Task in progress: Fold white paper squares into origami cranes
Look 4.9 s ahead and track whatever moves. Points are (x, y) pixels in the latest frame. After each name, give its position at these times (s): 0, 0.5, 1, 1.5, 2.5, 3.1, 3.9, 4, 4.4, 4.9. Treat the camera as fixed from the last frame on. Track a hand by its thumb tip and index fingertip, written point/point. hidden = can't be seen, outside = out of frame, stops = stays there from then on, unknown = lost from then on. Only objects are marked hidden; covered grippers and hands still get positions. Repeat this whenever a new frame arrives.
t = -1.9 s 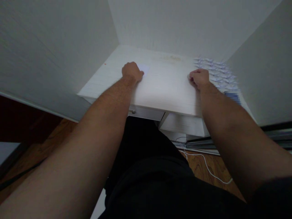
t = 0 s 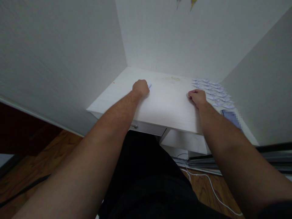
left hand: (147, 90)/(144, 88) (146, 88)/(147, 86) (146, 90)/(146, 89) (151, 95)/(145, 91) (147, 93)/(143, 91) (144, 84)/(142, 86) (143, 94)/(146, 90) (142, 94)/(146, 91) (145, 92)/(145, 94) unknown

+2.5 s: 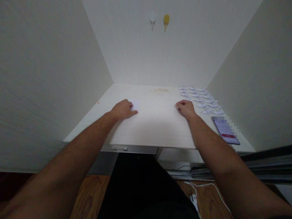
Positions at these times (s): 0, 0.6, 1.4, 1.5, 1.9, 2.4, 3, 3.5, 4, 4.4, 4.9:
white paper square: hidden hidden (136, 103) (136, 104) (135, 104) (135, 102) (135, 100) (135, 97) (164, 99) (162, 103) (162, 100)
left hand: (136, 110)/(132, 108) (131, 102)/(129, 103) (131, 112)/(134, 106) (131, 112)/(134, 107) (133, 109)/(133, 111) unknown
right hand: (177, 105)/(177, 105) (176, 105)/(177, 105) (177, 105)/(177, 105) (177, 105)/(177, 105) (177, 105)/(177, 105) (177, 105)/(177, 105) (177, 105)/(177, 106) (176, 104)/(176, 105) (173, 95)/(172, 96) (166, 100)/(168, 101) (167, 97)/(170, 100)

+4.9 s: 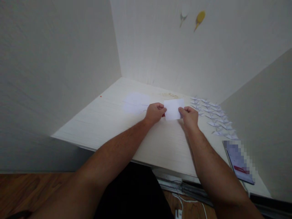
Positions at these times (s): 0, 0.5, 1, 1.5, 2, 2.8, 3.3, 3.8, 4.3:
white paper square: (173, 109) (172, 107) (172, 103) (173, 105) (173, 103) (169, 113) (169, 115) stops
left hand: (166, 109)/(165, 110) (164, 107)/(163, 108) (164, 105)/(161, 104) (166, 108)/(163, 106) (169, 110)/(166, 108) (169, 108)/(166, 108) (169, 110)/(165, 110) stops
right hand: (179, 108)/(181, 111) (186, 104)/(182, 108) (182, 107)/(181, 106) (173, 113)/(173, 110) (174, 105)/(173, 106) (166, 115)/(165, 111) (171, 109)/(170, 112) stops

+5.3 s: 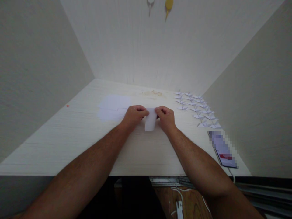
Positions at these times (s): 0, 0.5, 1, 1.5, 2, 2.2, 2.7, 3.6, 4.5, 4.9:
white paper square: (151, 119) (151, 117) (147, 114) (145, 111) (147, 112) (149, 114) (148, 120) (144, 119) (147, 118) (148, 118)
left hand: (149, 113)/(147, 114) (148, 111)/(145, 113) (144, 108)/(141, 110) (141, 106)/(139, 108) (144, 107)/(140, 108) (146, 109)/(142, 110) (150, 111)/(148, 110) (146, 107)/(144, 109) (148, 111)/(148, 113) (150, 113)/(149, 114)
right hand: (155, 109)/(155, 113) (152, 110)/(154, 116) (149, 115)/(152, 119) (149, 114)/(153, 121) (150, 111)/(155, 121) (152, 110)/(156, 119) (150, 115)/(154, 122) (151, 118)/(147, 113) (151, 116)/(153, 118) (152, 115)/(154, 117)

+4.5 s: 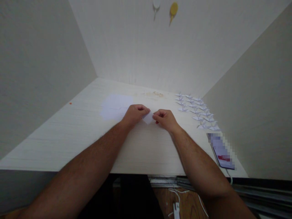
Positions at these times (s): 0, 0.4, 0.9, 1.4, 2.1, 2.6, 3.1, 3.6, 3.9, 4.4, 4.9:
white paper square: (148, 117) (149, 118) (151, 118) (152, 118) (152, 119) (150, 116) (153, 112) (152, 112) (152, 112) (152, 113) (150, 119)
right hand: (153, 116)/(154, 118) (153, 115)/(155, 117) (154, 114)/(156, 116) (154, 114)/(157, 117) (154, 114)/(156, 117) (153, 113)/(156, 114) (155, 110)/(157, 113) (156, 109)/(156, 112) (155, 110)/(155, 113) (154, 112)/(155, 116) (149, 116)/(152, 122)

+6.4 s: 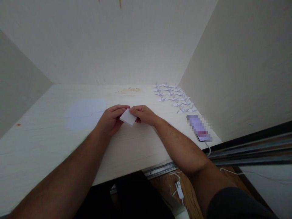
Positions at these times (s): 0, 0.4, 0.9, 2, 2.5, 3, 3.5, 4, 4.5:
left hand: (127, 109)/(128, 108) (124, 109)/(125, 107) (128, 111)/(128, 110) (127, 113)/(127, 115) (127, 113)/(125, 115) (126, 113)/(124, 114) (129, 112)/(127, 114) stops
right hand: (128, 110)/(132, 117) (126, 116)/(129, 108) (134, 108)/(135, 111) (134, 111)/(132, 114) (133, 114)/(128, 113) (133, 114)/(129, 114) (135, 114)/(130, 113) stops

